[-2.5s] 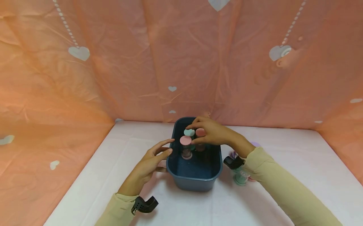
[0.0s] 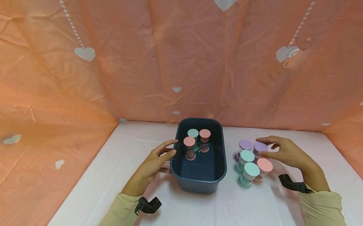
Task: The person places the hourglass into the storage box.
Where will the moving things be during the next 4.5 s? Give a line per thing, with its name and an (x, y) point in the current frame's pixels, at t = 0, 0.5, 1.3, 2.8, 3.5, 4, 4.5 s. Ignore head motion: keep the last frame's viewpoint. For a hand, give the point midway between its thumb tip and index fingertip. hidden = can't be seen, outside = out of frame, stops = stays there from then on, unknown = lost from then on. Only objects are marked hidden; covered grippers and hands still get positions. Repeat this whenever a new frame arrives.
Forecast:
purple hourglass: (258, 153) (258, 153) (259, 152) (267, 143) (267, 133) (260, 126) (247, 124)
right hand: (255, 148) (255, 148) (256, 149) (265, 138) (261, 128) (255, 120) (240, 119)

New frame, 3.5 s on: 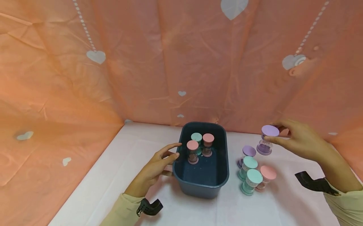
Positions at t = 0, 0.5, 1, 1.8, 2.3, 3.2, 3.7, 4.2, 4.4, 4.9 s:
purple hourglass: (267, 140) (260, 132) (244, 131) (222, 135) (216, 140) (211, 152) (210, 154) (209, 153) (208, 153) (204, 153)
right hand: (265, 135) (258, 127) (243, 125) (217, 130) (211, 135) (205, 148) (206, 150) (204, 149) (204, 149) (200, 149)

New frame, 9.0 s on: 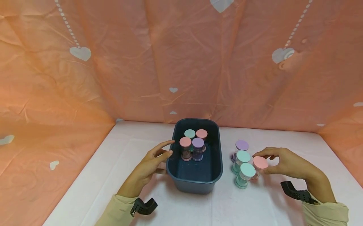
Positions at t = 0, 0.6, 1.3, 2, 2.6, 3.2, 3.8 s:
pink hourglass: (258, 168) (258, 164) (263, 159) (263, 147) (261, 142) (236, 134) (212, 139)
right hand: (254, 166) (255, 160) (261, 153) (261, 142) (258, 136) (231, 125) (203, 133)

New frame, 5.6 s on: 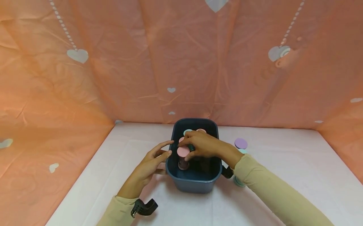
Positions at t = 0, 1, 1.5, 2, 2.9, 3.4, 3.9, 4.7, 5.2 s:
mint green hourglass: (239, 181) (239, 181) (239, 181) (239, 181) (244, 176) (244, 176) (242, 172) (243, 168) (240, 164)
right hand: (180, 155) (184, 152) (214, 144) (237, 163) (242, 174) (242, 173) (242, 171) (241, 166) (238, 161)

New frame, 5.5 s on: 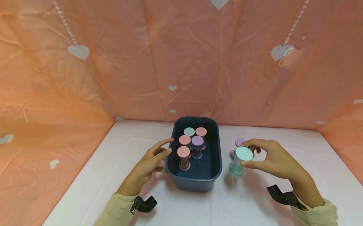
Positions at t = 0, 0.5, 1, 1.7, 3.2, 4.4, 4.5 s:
mint green hourglass: (240, 161) (242, 155) (251, 150) (248, 150) (216, 132) (197, 156) (196, 157)
right hand: (238, 158) (241, 152) (251, 145) (246, 146) (211, 128) (192, 154) (192, 155)

